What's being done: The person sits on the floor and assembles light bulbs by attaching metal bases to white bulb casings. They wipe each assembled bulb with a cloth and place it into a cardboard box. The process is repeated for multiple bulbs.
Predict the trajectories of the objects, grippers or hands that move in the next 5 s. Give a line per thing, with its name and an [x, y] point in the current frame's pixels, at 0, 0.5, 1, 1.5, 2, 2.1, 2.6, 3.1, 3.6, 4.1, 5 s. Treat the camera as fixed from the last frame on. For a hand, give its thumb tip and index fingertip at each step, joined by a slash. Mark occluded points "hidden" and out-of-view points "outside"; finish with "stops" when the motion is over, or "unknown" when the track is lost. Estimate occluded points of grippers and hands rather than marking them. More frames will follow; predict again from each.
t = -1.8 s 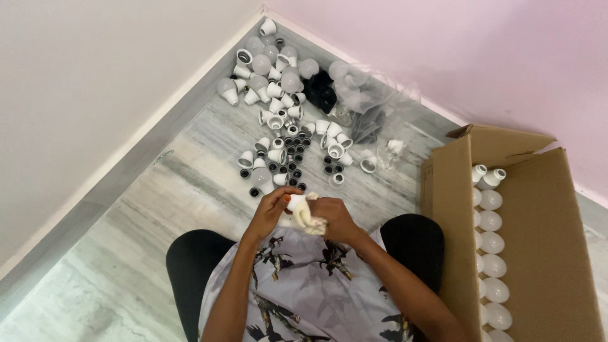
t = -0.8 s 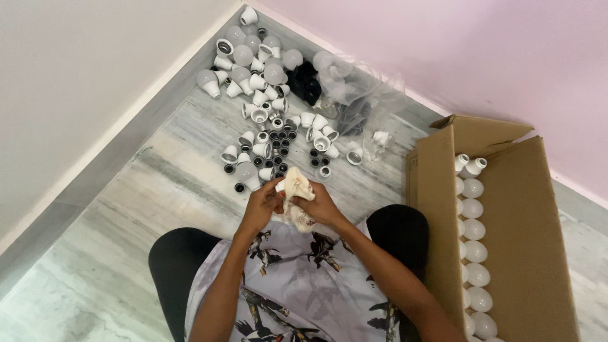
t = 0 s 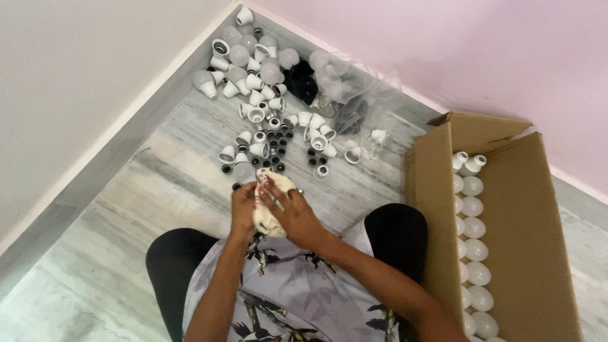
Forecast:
cream floral cloth: [270, 204] [298, 205] [291, 212] [281, 189] [279, 188] [276, 198] [295, 205] [312, 173] [289, 200] [303, 192] [285, 188]
white bulb casing: [258, 193] hidden hidden hidden hidden hidden hidden [270, 202] [279, 198] [287, 194] [269, 195]
left hand: [259, 187]/[265, 182] [282, 203]/[288, 199] [286, 205]/[288, 192] [281, 194]/[284, 190] [277, 190]/[284, 188] [273, 191]/[282, 184] [274, 199]/[277, 198] [263, 184]/[270, 182] [271, 195]/[267, 185] [280, 198]/[281, 186] [277, 197]/[280, 189]
right hand: [285, 212]/[262, 193] [286, 209]/[287, 187] [278, 209]/[271, 190] [281, 215]/[276, 185] [286, 211]/[276, 186] [285, 216]/[271, 188] [289, 202]/[280, 191] [321, 168]/[318, 160] [277, 219]/[284, 180] [290, 202]/[297, 174] [288, 204]/[292, 167]

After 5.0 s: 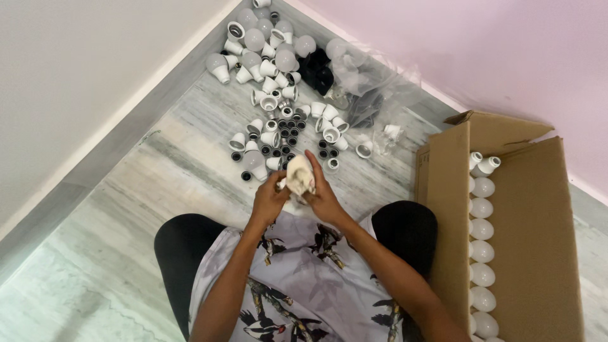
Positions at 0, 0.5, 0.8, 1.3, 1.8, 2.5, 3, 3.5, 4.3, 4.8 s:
cream floral cloth: [300, 178] [295, 185] [304, 178] [298, 181] [278, 204] [287, 214] [279, 214] [281, 215] [284, 217] [286, 217]
white bulb casing: [283, 183] [288, 185] [291, 186] [272, 173] [278, 175] [392, 91] [476, 160] [457, 160] stops
left hand: [292, 186]/[295, 178] [285, 184]/[288, 194] [293, 191]/[296, 179] [262, 170]/[276, 161] [265, 173]/[283, 170] [286, 174]/[304, 179] [278, 175]/[292, 188] [278, 176]/[291, 190] [284, 177]/[295, 191] [287, 177]/[297, 192]
right hand: [302, 194]/[309, 156] [298, 202]/[301, 163] [299, 189]/[302, 158] [301, 194]/[296, 189] [289, 188]/[283, 169] [386, 108]/[395, 86] [476, 167]/[490, 162] [458, 169]/[465, 155] [493, 168]/[496, 160] [472, 163]/[478, 157]

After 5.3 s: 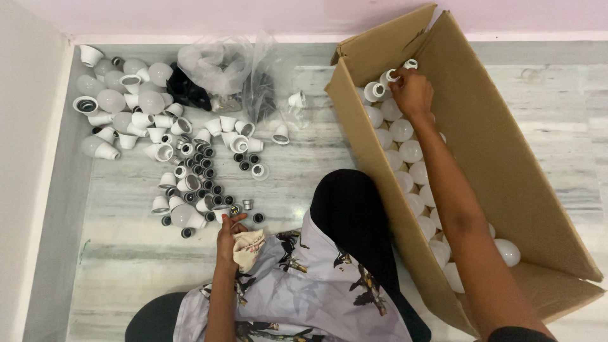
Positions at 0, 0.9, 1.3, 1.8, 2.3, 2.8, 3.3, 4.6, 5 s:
white bulb casing: [374, 91] [375, 99] [414, 89] [410, 99] stops
left hand: [223, 214]/[246, 216] [226, 214]/[247, 217] [230, 212]/[250, 214] [231, 212]/[251, 213] stops
right hand: [391, 85]/[393, 75] [375, 107]/[384, 93] [424, 93]/[418, 78] [420, 100]/[421, 90] [420, 73]/[410, 62] [422, 83]/[410, 68] [423, 68]/[419, 62] [427, 75]/[417, 53] [428, 84]/[412, 64]

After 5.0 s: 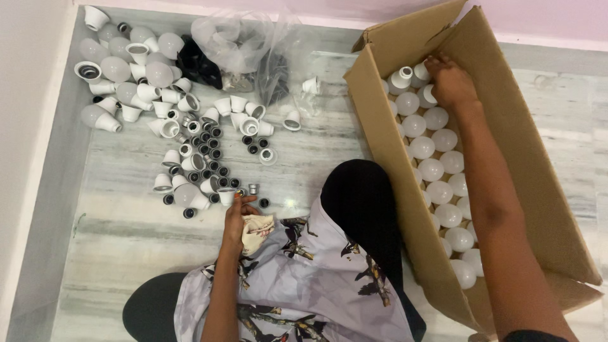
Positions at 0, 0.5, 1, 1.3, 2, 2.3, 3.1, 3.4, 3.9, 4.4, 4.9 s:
left hand: [237, 197]/[256, 200] [237, 196]/[256, 199] [238, 196]/[258, 198] [237, 196]/[256, 198] [236, 194]/[257, 196] [222, 200]/[246, 199] [229, 196]/[250, 197] [220, 195]/[241, 194] stops
right hand: [441, 82]/[427, 60] [448, 80]/[442, 52] [444, 93]/[440, 82] [443, 91]/[437, 82] outside [393, 19]/[375, 4] [305, 88]/[296, 80] [439, 44]/[437, 34] [445, 77]/[435, 59] stops

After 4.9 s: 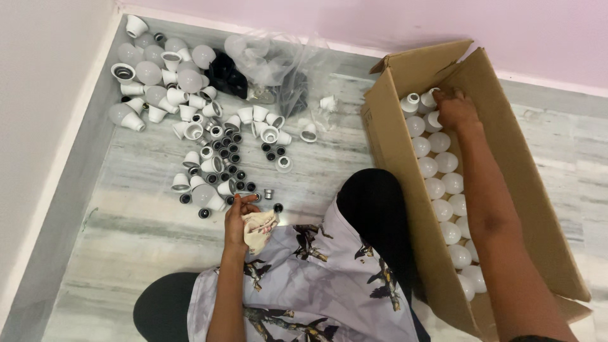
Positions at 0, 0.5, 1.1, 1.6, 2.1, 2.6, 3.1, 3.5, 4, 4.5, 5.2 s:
cream floral cloth: [258, 230] [259, 229] [246, 215] [270, 153] [279, 142] [255, 170] [267, 180] [228, 195] [238, 226] [257, 212] [232, 201]
white bulb casing: [181, 182] [181, 182] [181, 182] [181, 182] [176, 179] [201, 224] [210, 216] [214, 202] [231, 218] [224, 207] hidden
left hand: [236, 196]/[256, 198] [236, 194]/[256, 197] [217, 197]/[233, 193] [238, 200]/[242, 197] [184, 176]/[166, 181] [186, 223]/[197, 209] [191, 216]/[199, 205] [212, 209]/[208, 198] [224, 207]/[235, 210] [230, 221]/[217, 200] [224, 259]/[191, 232]
right hand: [444, 112]/[434, 92] [445, 101]/[437, 77] [275, 154]/[267, 142] [277, 139]/[272, 134] [297, 121]/[283, 119] [268, 159]/[260, 153] [262, 164]/[259, 164] [242, 206]/[225, 188] [256, 243]/[234, 231] [250, 219]/[236, 197] [243, 218]/[224, 201]

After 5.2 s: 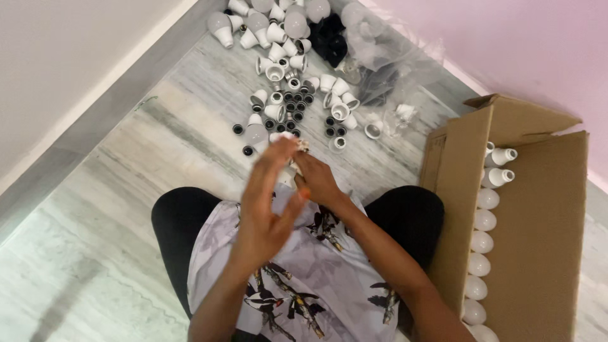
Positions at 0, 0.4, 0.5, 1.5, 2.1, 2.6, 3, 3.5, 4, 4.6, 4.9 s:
cream floral cloth: [298, 157] [285, 163] [283, 162] [312, 151] [324, 174] [332, 174] [325, 177] [302, 176] [323, 178] [312, 162] [312, 188]
white bulb casing: hidden hidden hidden hidden [308, 156] [312, 156] [307, 154] [291, 167] [307, 160] [300, 156] [291, 167]
left hand: [301, 194]/[287, 156] [340, 223]/[342, 191] [332, 211]/[330, 181] [342, 220]/[344, 197] [305, 160]/[308, 149] [305, 160]/[309, 147] [299, 154]/[301, 140] [291, 152]/[297, 165] [310, 168]/[311, 150] [303, 157]/[307, 157] [291, 156]/[298, 167]
right hand: [298, 177]/[292, 152] [290, 186]/[280, 164] [290, 186]/[278, 163] [323, 173]/[311, 151] [318, 177]/[312, 163] [326, 173]/[319, 156] [319, 175]/[314, 158] [308, 193]/[296, 173] [317, 169]/[308, 159] [310, 169]/[308, 153] [306, 187]/[302, 164]

